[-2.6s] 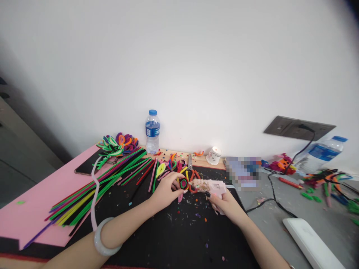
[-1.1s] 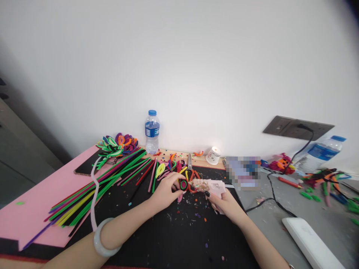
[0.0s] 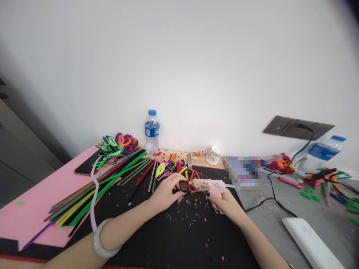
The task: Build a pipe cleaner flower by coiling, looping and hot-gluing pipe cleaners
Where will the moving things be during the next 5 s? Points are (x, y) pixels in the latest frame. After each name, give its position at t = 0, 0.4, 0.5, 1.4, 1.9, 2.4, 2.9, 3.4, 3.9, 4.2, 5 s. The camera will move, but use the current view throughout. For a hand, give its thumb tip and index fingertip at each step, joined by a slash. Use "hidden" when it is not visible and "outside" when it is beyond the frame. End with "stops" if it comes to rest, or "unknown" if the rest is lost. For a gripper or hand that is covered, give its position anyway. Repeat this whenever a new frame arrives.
pink hot glue gun: (212, 188) (212, 188) (212, 188) (214, 187) (218, 183) (236, 171) (268, 172) (267, 179) (266, 188) stops
multicolored pipe cleaner coil: (185, 186) (185, 187) (185, 187) (185, 187) (184, 184) (183, 184) (183, 184) (183, 185) (183, 184) (187, 191) (194, 208)
left hand: (181, 192)/(188, 184) (181, 192)/(188, 185) (181, 192)/(188, 185) (181, 192)/(188, 185) (181, 190)/(187, 182) (182, 190)/(186, 181) (182, 190)/(186, 181) (182, 190)/(186, 181) (183, 191)/(186, 181) (186, 197)/(191, 189) (191, 214)/(196, 201)
right hand: (207, 193)/(210, 197) (207, 193)/(210, 198) (207, 193)/(210, 198) (208, 192)/(210, 196) (211, 186)/(215, 193) (231, 180)/(231, 172) (263, 179)/(272, 173) unknown

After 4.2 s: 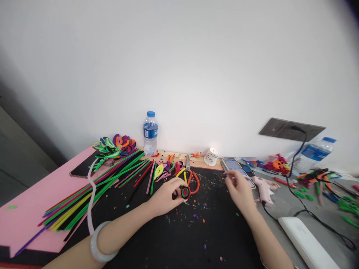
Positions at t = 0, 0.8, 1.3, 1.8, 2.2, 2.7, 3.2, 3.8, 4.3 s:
multicolored pipe cleaner coil: (185, 192) (192, 209) (194, 216) (193, 211) (190, 204) (181, 184) stops
red pipe cleaner: (143, 174) (143, 174) (141, 179) (150, 158) (158, 154) (199, 169) (207, 197) (202, 190) (199, 189)
black pipe cleaner: (135, 191) (135, 191) (135, 191) (148, 166) (149, 184) (149, 180) stops
left hand: (184, 199)/(189, 190) (189, 215)/(194, 202) (193, 225)/(196, 208) (192, 220)/(195, 202) (189, 212)/(192, 196) (183, 190)/(181, 180) (181, 190)/(182, 179) stops
right hand: (228, 178)/(226, 175) (158, 176)/(149, 178) (146, 173)/(141, 177) (156, 159)/(149, 160) (160, 158)/(158, 154) (197, 160)/(195, 165) (199, 182)/(198, 192) (198, 188)/(194, 192) (196, 190)/(190, 187)

